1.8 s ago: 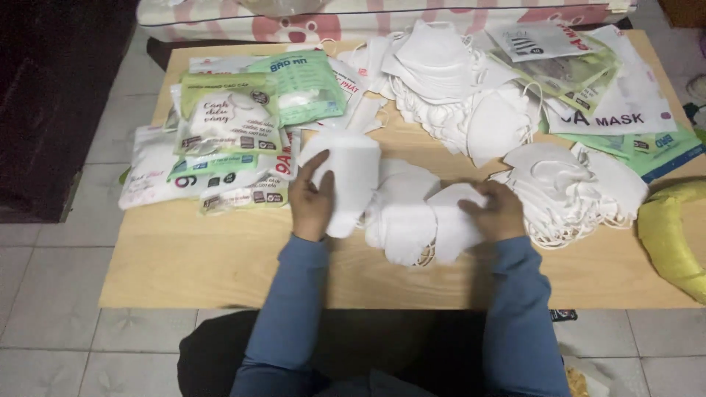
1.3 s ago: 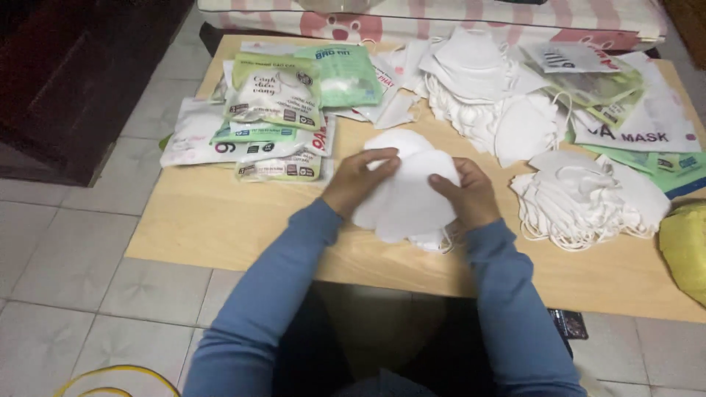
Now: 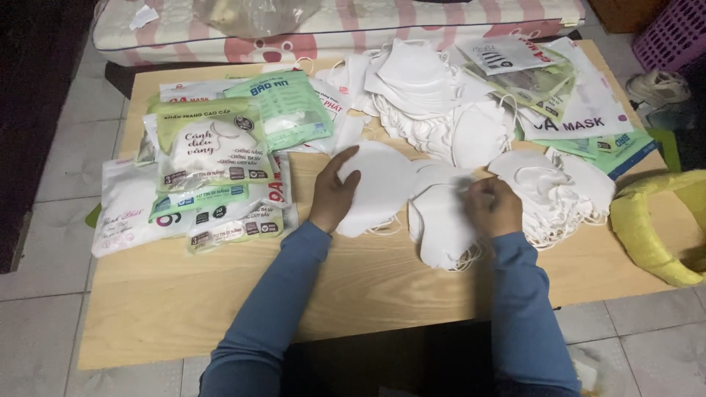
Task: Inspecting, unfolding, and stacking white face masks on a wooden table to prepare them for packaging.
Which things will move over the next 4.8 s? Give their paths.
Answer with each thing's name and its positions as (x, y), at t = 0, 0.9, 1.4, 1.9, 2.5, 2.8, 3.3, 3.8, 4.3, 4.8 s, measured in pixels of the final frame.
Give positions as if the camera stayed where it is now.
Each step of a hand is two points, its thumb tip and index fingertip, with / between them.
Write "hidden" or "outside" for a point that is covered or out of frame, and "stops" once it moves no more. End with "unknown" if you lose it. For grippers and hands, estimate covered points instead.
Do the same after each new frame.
stack of white face masks: (372, 187) (377, 185) (397, 205) (393, 202) (402, 208) (385, 190) (386, 197) (385, 197) (379, 194) (391, 207)
white face mask: (443, 221) (442, 217) (413, 211) hidden hidden hidden hidden hidden hidden hidden
white face mask: hidden hidden hidden (456, 219) (410, 217) hidden hidden hidden hidden hidden
white face mask: hidden hidden hidden hidden hidden (454, 223) (440, 228) hidden hidden hidden
white face mask: hidden hidden hidden hidden hidden hidden hidden (445, 202) (446, 201) (412, 207)
left hand: (358, 172)/(357, 149) (363, 174)/(367, 167) (393, 186)/(391, 183) (378, 181)/(371, 160) (401, 197)/(395, 186) (368, 177)/(367, 161) (378, 181)/(378, 178) (370, 183)/(365, 174) (359, 180)/(363, 170) (373, 185)/(380, 186)
right hand: (472, 194)/(474, 191) (468, 201)/(472, 194) (455, 189)/(457, 185) (471, 203)/(477, 190) (426, 199)/(429, 192) (463, 207)/(477, 184) (454, 204)/(456, 198) (451, 185)/(470, 163) (473, 181)/(477, 175) (449, 185)/(451, 180)

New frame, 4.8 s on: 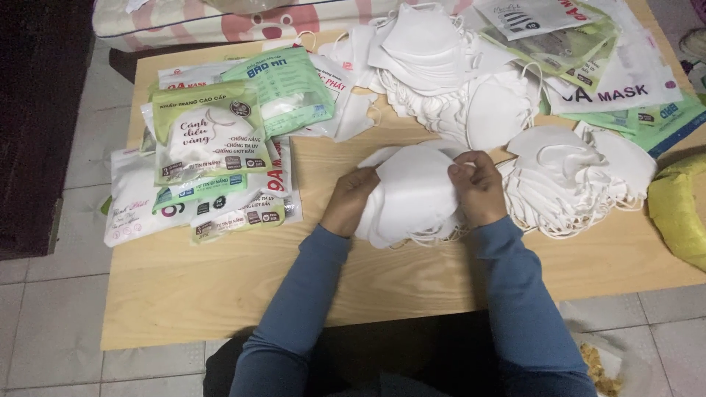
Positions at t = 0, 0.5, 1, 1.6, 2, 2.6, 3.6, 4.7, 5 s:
white face mask: (415, 193) (408, 195) (410, 197) (411, 197) (433, 188) hidden hidden hidden hidden
white face mask: hidden hidden hidden hidden hidden hidden hidden (443, 179) (461, 164)
left hand: (372, 170)/(380, 171) (367, 173)/(375, 169) (358, 166)/(367, 165) (376, 176)/(377, 176) (371, 172)/(367, 171) (362, 171)/(359, 167) (383, 172)/(385, 168) (381, 183)/(379, 165) (377, 178)/(380, 170)
right hand: (455, 168)/(457, 162) (455, 169)/(457, 167) (446, 182)/(452, 170) (450, 175)/(455, 165) (478, 163)/(484, 155) (452, 180)/(481, 154) (434, 165)/(436, 159) (471, 175)/(493, 141) (484, 160)/(519, 128)

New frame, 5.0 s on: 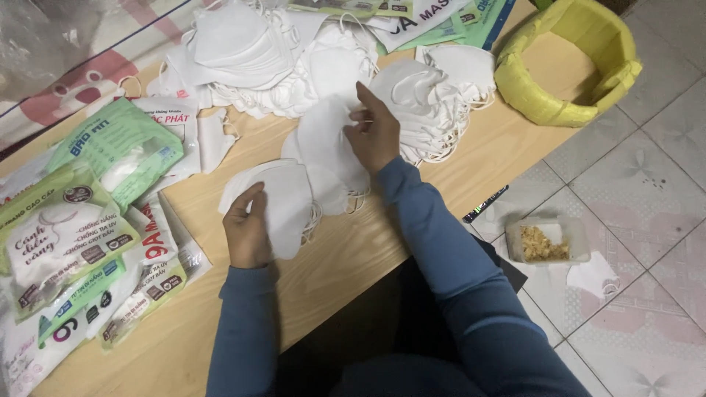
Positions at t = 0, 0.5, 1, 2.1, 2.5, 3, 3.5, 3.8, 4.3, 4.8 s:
stack of white face masks: (276, 204) (272, 202) (271, 194) (275, 201) (276, 204) (276, 200) (262, 199) (268, 198) (274, 201) (284, 192)
white face mask: (331, 143) (287, 183) hidden hidden hidden hidden hidden hidden hidden hidden
white face mask: hidden hidden (328, 161) (304, 144) (285, 178) (285, 181) hidden hidden hidden hidden
white face mask: hidden hidden hidden hidden hidden hidden (330, 167) (331, 160) (310, 173) (294, 185)
left hand: (258, 196)/(259, 185) (238, 177)/(255, 170) (247, 192)/(242, 196) (258, 193)/(252, 194) (264, 192)/(263, 184) (247, 192)/(250, 184) (246, 191)/(184, 174) (245, 196)/(246, 186) (262, 190)/(260, 183) (249, 188)/(260, 182)
right hand: (350, 129)/(362, 87) (307, 162)/(313, 145) (341, 141)/(352, 124) (328, 138)/(331, 139) (313, 157)/(313, 160) (316, 157)/(315, 155) (340, 157)/(358, 119) (352, 127)/(355, 123) (335, 140)/(334, 128) (318, 161)/(318, 138)

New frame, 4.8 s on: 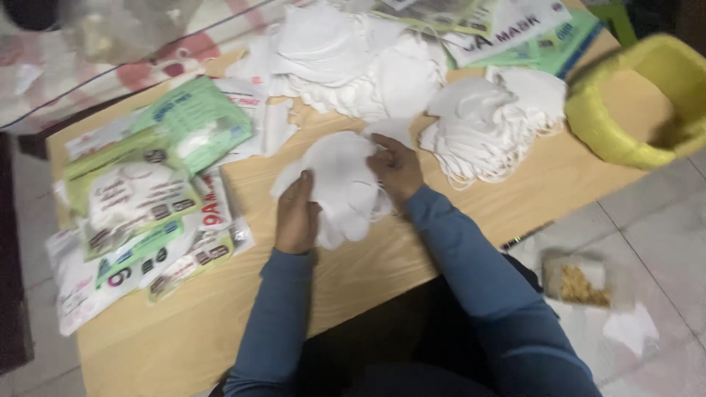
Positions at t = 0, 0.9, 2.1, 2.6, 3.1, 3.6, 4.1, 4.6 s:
stack of white face masks: (334, 187) (329, 186) (325, 188) (328, 190) (325, 194) (330, 189) (330, 176) (270, 165)
white face mask: hidden (382, 160) (328, 188) hidden hidden hidden hidden hidden
white face mask: hidden hidden (385, 150) (377, 172) (380, 145) (338, 184) (340, 165) hidden
left hand: (305, 178)/(315, 174) (300, 175)/(299, 180) (294, 172)/(303, 169) (312, 186)/(291, 162) (300, 178)/(301, 175) (300, 177)/(307, 176) (288, 168)/(287, 167) (240, 164)/(226, 156)
right hand: (371, 163)/(374, 141) (396, 154)/(409, 136) (362, 165)/(363, 166) (382, 163)/(397, 140) (402, 142)/(404, 135) (366, 166)/(377, 156) (383, 145)/(380, 145) (342, 186)/(344, 168)

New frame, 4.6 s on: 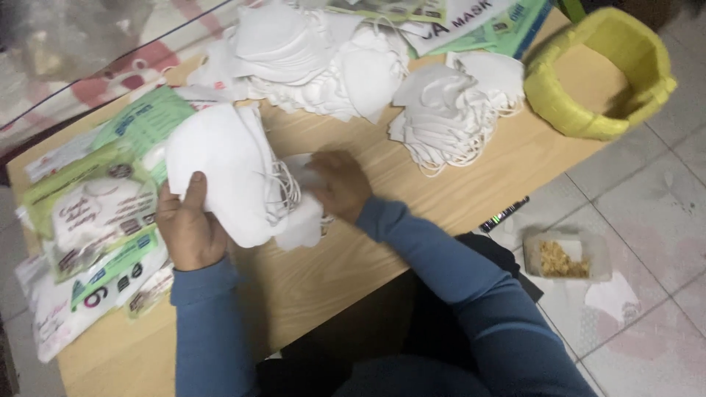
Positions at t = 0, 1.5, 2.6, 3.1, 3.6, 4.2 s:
stack of white face masks: (229, 171) (291, 211) stops
white face mask: hidden hidden (343, 155) (344, 156) (304, 178) hidden
left hand: (197, 173)/(182, 167) (258, 205)/(257, 200) (260, 209)/(258, 197) (261, 208)/(259, 197) (252, 196)/(260, 195) (256, 210)/(247, 194)
right hand: (307, 185)/(308, 166) (303, 195)/(305, 182) (345, 186)/(347, 168) (359, 172)/(361, 166) (311, 203)/(309, 196) (349, 166)/(350, 156)

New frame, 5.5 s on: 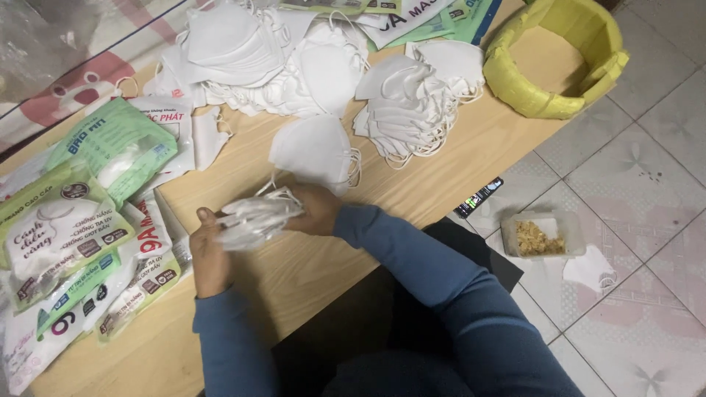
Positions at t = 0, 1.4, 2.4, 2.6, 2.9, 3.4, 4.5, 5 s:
stack of white face masks: (258, 218) (268, 205) (254, 215) (257, 211) stops
left hand: (193, 214)/(235, 226) (226, 227)/(253, 240) (229, 214)/(236, 199) (232, 210)/(248, 196) stops
right hand: (279, 227)/(285, 202) (284, 224)/(288, 188) (296, 206)/(282, 173) (297, 208)/(284, 181) (298, 205)/(284, 179) (295, 202)/(283, 201) (290, 202)/(281, 184) (294, 196)/(282, 186)

